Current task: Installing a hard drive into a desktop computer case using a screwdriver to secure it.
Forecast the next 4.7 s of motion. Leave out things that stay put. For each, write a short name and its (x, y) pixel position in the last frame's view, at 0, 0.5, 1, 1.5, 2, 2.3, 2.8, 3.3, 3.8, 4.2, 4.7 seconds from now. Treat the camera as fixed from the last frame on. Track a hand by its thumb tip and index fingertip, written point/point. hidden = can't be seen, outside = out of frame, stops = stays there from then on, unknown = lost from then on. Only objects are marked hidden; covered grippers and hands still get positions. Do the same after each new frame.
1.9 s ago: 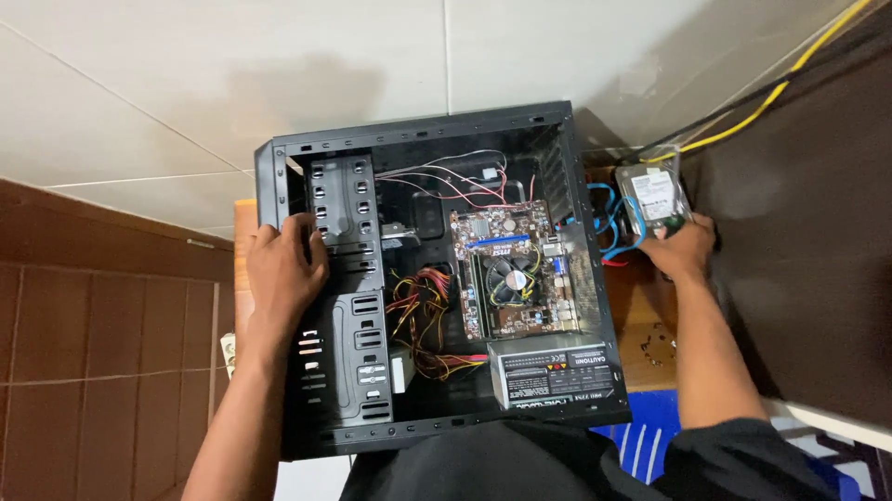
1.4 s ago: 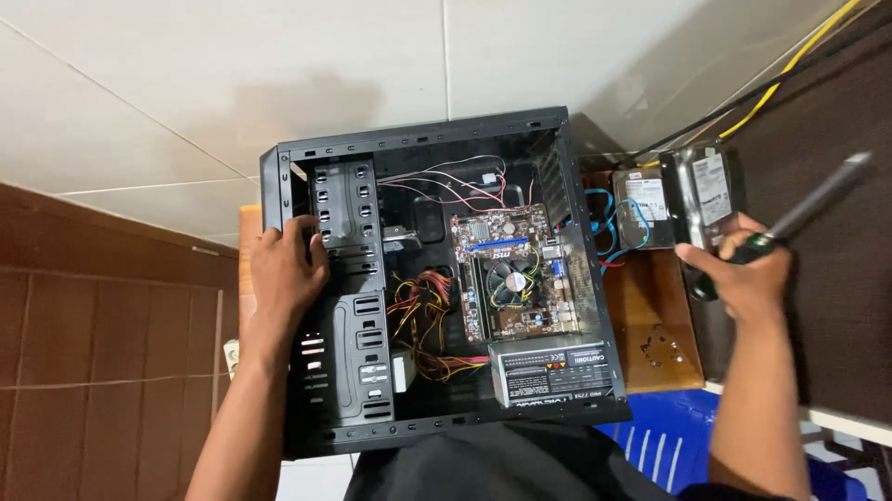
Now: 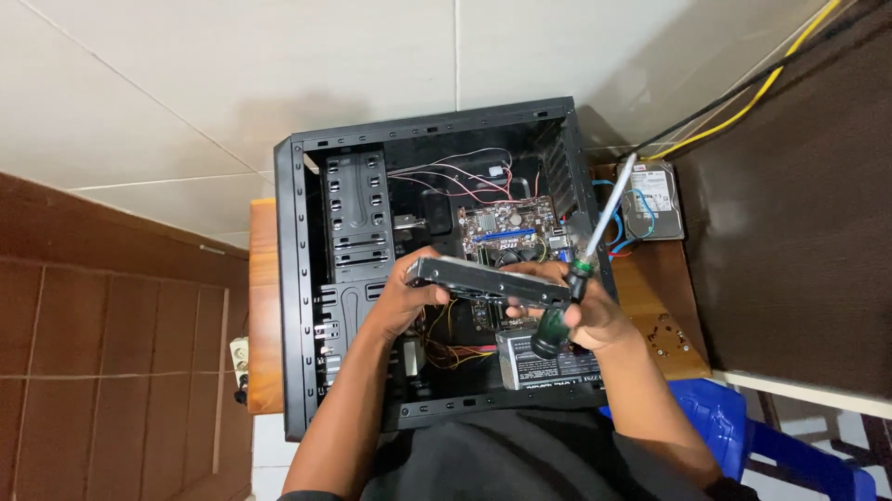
3.5-inch hard drive: (488, 283) (477, 249) (492, 272) (491, 267) (504, 270) (486, 256) (491, 248) (482, 266) (483, 250) (493, 255) (494, 244)
green-handled screwdriver: (585, 259) (597, 232) (597, 229) (597, 226) (611, 227) (591, 232) (593, 234) (584, 243) (585, 233) (557, 252) (561, 234)
left hand: (456, 293)/(448, 272) (449, 265)/(445, 270) (461, 354)/(426, 213) (452, 337)/(436, 225) (460, 317)/(466, 237) (420, 239)/(443, 284) (417, 236)/(453, 277) (403, 239)/(464, 278) (408, 233)/(462, 282) (439, 233)/(451, 287) (442, 244)/(461, 245)
right hand: (568, 321)/(549, 298) (532, 265)/(569, 263) (548, 274)/(581, 259) (555, 261)/(581, 258) (585, 263)/(584, 252) (546, 260)/(546, 219) (538, 260)/(540, 231) (539, 290)/(541, 260) (535, 268)/(536, 241) (525, 271)/(534, 241) (524, 250)/(529, 227)

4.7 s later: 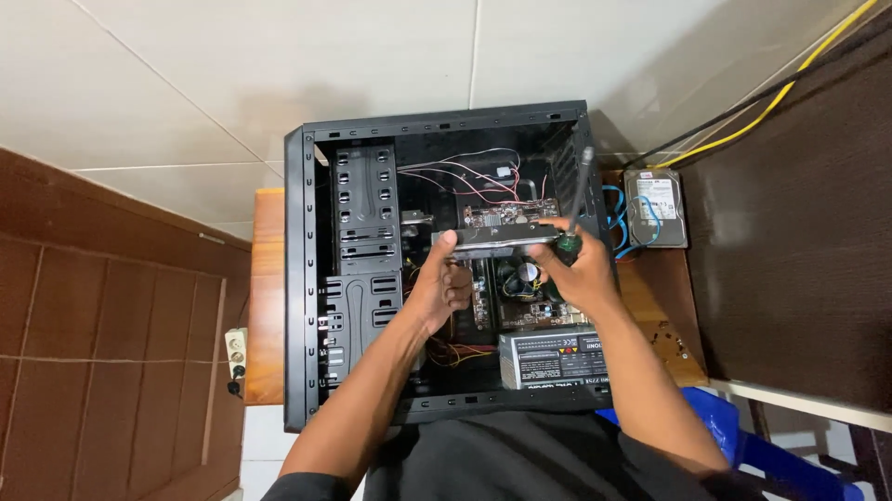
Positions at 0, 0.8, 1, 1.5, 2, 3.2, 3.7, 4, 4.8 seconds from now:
3.5-inch hard drive: (505, 241) (461, 188) (459, 194) (448, 205) (434, 206) (412, 208) stops
green-handled screwdriver: (571, 234) (531, 183) (525, 187) (513, 197) (493, 195) (445, 196) (466, 183) (678, 196) (675, 342)
left hand: (452, 239)/(470, 241) (453, 261)/(428, 213) (451, 257)/(428, 215) (453, 250)/(430, 212) (452, 251)/(428, 214) (451, 249)/(427, 214) (454, 246)/(432, 216) (459, 254)/(448, 236) (458, 281)/(461, 276)
right hand: (534, 248)/(540, 226) (498, 189)/(505, 185) (491, 197)/(499, 191) (481, 215)/(489, 202) (455, 213)/(462, 197) (437, 204)/(434, 199) (450, 188)/(442, 181) (611, 193)/(624, 195) (677, 360)/(674, 349)

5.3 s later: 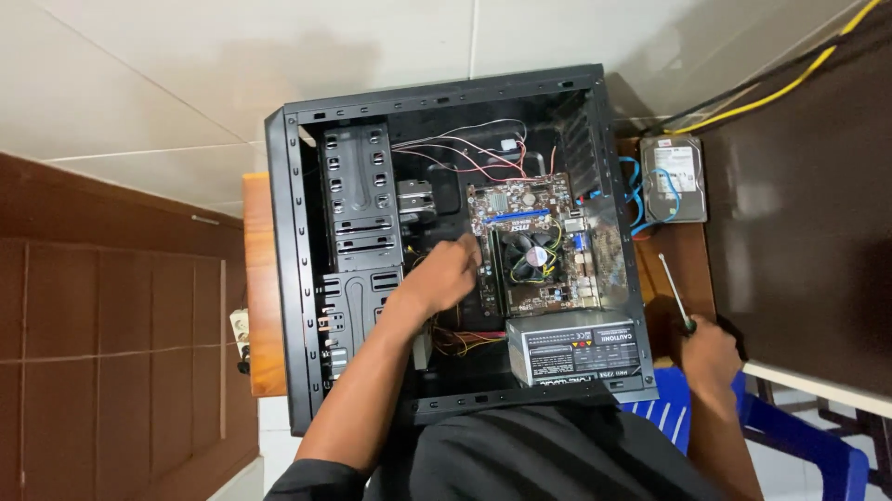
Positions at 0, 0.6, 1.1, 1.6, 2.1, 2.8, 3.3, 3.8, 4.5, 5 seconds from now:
green-handled screwdriver: (686, 317) (603, 253) (480, 246) (478, 244) (486, 232) (508, 221) (510, 222) (512, 214) stops
left hand: (462, 271)/(474, 273) (518, 284)/(530, 276) (464, 219)/(475, 220) (468, 227)/(475, 224) (472, 238)/(480, 214) (486, 231)/(483, 206) (485, 231)/(474, 214) (489, 230)/(479, 207) (479, 232)/(490, 220) (476, 229)/(485, 221)
right hand: (698, 335)/(689, 327) (563, 262)/(567, 258) (474, 252)/(494, 261) (471, 253)/(489, 258) (487, 245)/(485, 233) (494, 234)/(495, 226) (494, 235)/(496, 230) (491, 231)/(491, 219) (495, 230)/(493, 228) (490, 239)/(484, 225)

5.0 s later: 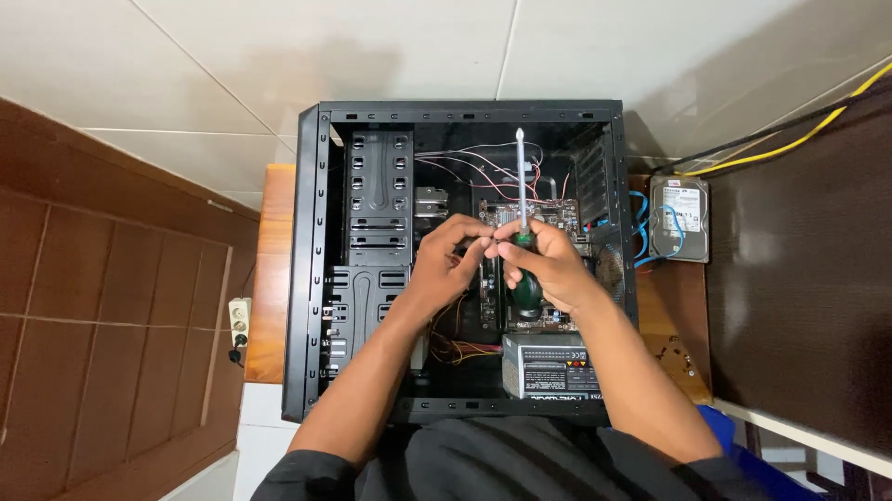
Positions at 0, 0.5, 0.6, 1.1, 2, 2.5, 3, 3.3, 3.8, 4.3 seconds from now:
green-handled screwdriver: (524, 230) (530, 227) (530, 228) (530, 227) (500, 269) stops
small metal screw: (493, 239) (495, 239) (494, 240) (500, 247) (432, 210) (432, 210) (434, 207) (436, 204) (433, 202) (440, 207)
left hand: (486, 237)/(495, 230) (485, 241)/(492, 227) (487, 243)/(493, 225) (497, 253)/(505, 238) (433, 214)/(437, 196) (435, 216)/(440, 199) (433, 212)/(440, 199) (436, 211)/(441, 195) stops
right hand: (498, 248)/(494, 235) (501, 246)/(499, 235) (501, 247)/(499, 235) (503, 251)/(505, 232) (498, 272)/(488, 281) stops

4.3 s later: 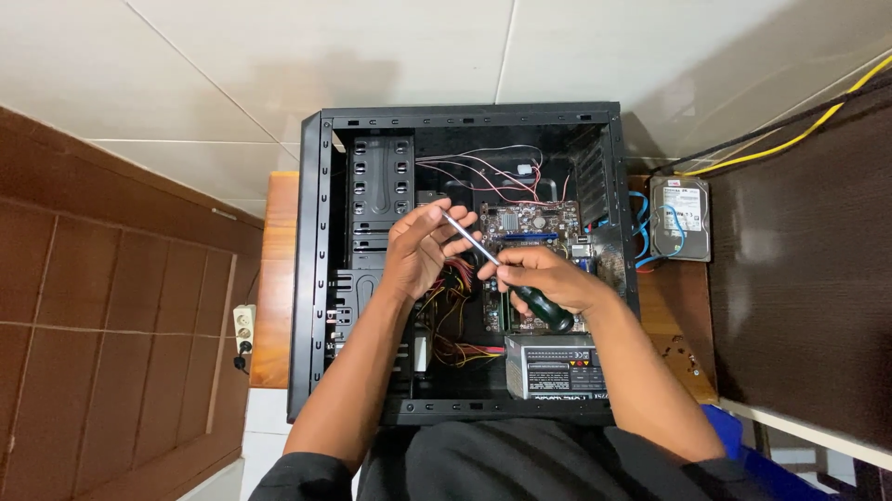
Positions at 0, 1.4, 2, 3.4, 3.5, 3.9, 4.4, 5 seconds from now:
green-handled screwdriver: (505, 269) (482, 204) (534, 173) (535, 185) stops
small metal screw: (442, 210) (378, 194) (426, 149) (444, 167) (444, 168) (443, 167) (444, 166) (438, 172)
left hand: (439, 212)/(449, 200) (420, 202)/(423, 199) (479, 250)/(471, 196) (478, 249)/(460, 200) (478, 252)/(460, 197) (483, 262)/(472, 199) (482, 244)/(461, 202) (478, 243)/(460, 215)
right hand: (500, 272)/(486, 279) (539, 204)/(526, 195) (593, 182)/(587, 180) (591, 190)/(592, 192) (590, 192)/(592, 193) (590, 190)/(592, 190) (592, 188)/(593, 188) (589, 189)/(586, 187)

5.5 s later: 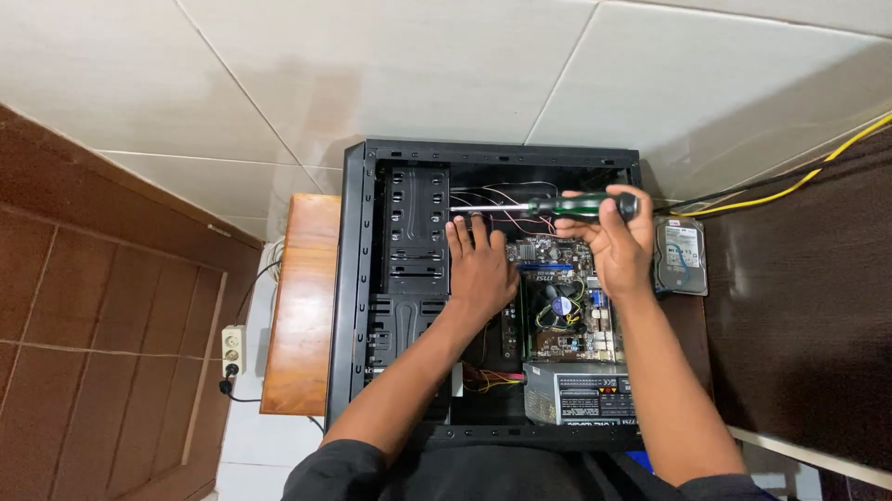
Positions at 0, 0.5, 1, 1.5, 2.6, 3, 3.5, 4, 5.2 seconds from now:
green-handled screwdriver: (537, 206) (519, 212) (498, 207) (459, 189) (464, 167) (460, 153) (455, 156) (460, 156) (457, 163)
small metal screw: (450, 209) (435, 219) (432, 219) hidden hidden hidden hidden hidden hidden
right hand: (613, 201)/(613, 187) (581, 204)/(588, 188) (533, 204)/(542, 176) (449, 191)/(442, 166) (467, 171)/(450, 137) (449, 152)/(449, 122) (458, 157)/(439, 123) (442, 166)/(448, 135) (441, 166)/(438, 158)

